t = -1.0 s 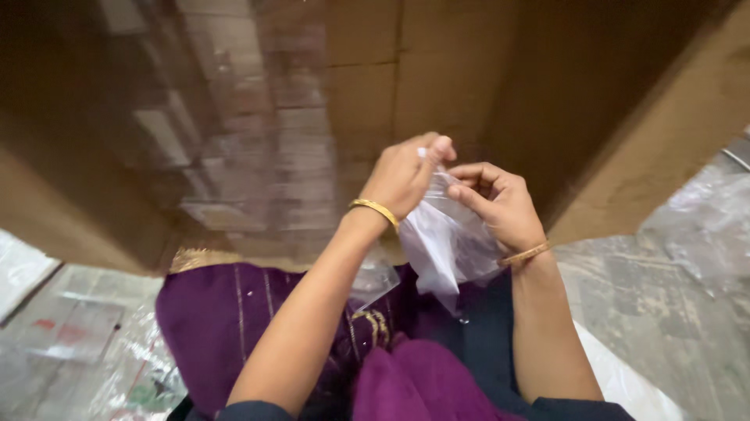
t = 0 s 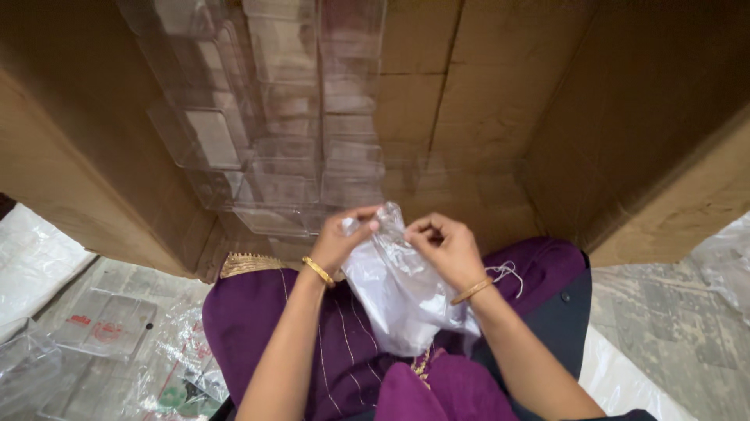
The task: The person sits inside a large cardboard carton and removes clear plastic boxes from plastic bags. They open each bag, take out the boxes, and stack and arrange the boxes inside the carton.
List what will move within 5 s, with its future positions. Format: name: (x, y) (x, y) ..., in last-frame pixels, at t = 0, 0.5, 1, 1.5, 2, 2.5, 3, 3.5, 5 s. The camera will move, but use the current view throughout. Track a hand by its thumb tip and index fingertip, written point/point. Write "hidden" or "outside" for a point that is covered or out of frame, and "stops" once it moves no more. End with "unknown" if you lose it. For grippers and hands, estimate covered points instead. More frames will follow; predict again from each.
translucent plastic bag: (404, 287) (402, 299) (400, 295) (398, 302) (408, 309) (401, 316) (404, 323) (400, 332) (403, 325)
clear plastic box: (502, 182) (502, 182) (502, 182) (502, 182) (502, 182) (492, 192) (489, 190) (409, 245) (420, 227)
left hand: (377, 226)/(381, 213) (375, 243)/(383, 226) (370, 233)/(374, 226) (368, 236)/(371, 230) (366, 243)/(376, 245) (368, 254)/(376, 260) (375, 255)/(385, 260) (386, 266)/(392, 259) (385, 232)/(396, 238)
right hand: (408, 240)/(412, 234) (389, 242)/(395, 234) (390, 236)/(389, 229) (388, 238)/(387, 230) (436, 223)/(438, 217) (484, 202)/(495, 204) (521, 193)/(495, 193) (445, 214)/(412, 263) (441, 280)/(442, 206)

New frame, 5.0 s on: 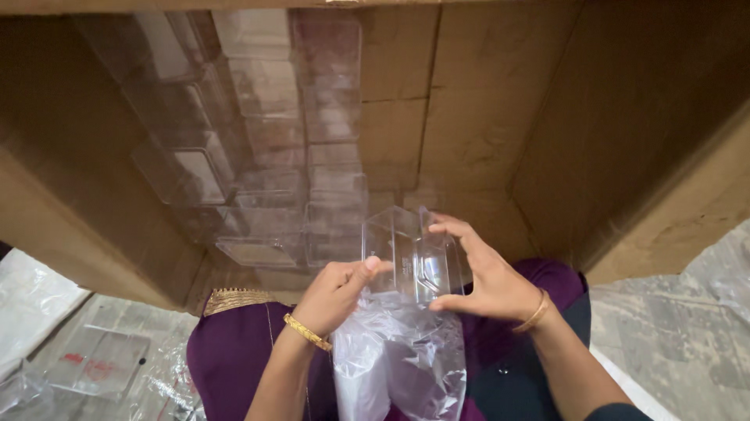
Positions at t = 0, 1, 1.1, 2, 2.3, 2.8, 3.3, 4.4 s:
translucent plastic bag: (398, 357) (411, 367) (411, 369) (395, 339) (387, 346) (385, 341) stops
clear plastic box: (410, 255) (422, 265) (420, 264) (396, 229) (337, 121) (334, 126) stops
clear plastic box: (422, 193) (422, 193) (422, 193) hidden hidden (420, 192) (446, 206) (341, 186)
left hand: (375, 260)/(389, 264) (410, 272)/(377, 304) (414, 270)/(387, 292) (374, 276)/(356, 241) (351, 272)/(363, 262) (346, 265)/(361, 261) (346, 268)/(361, 264) (349, 272)/(366, 269)
right hand: (434, 309)/(432, 232) (433, 329)/(442, 212) (426, 322)/(440, 211) (401, 220)/(405, 187) (335, 110)/(355, 78) (409, 187)/(424, 175) (439, 198)/(452, 180) (359, 185)/(357, 148)

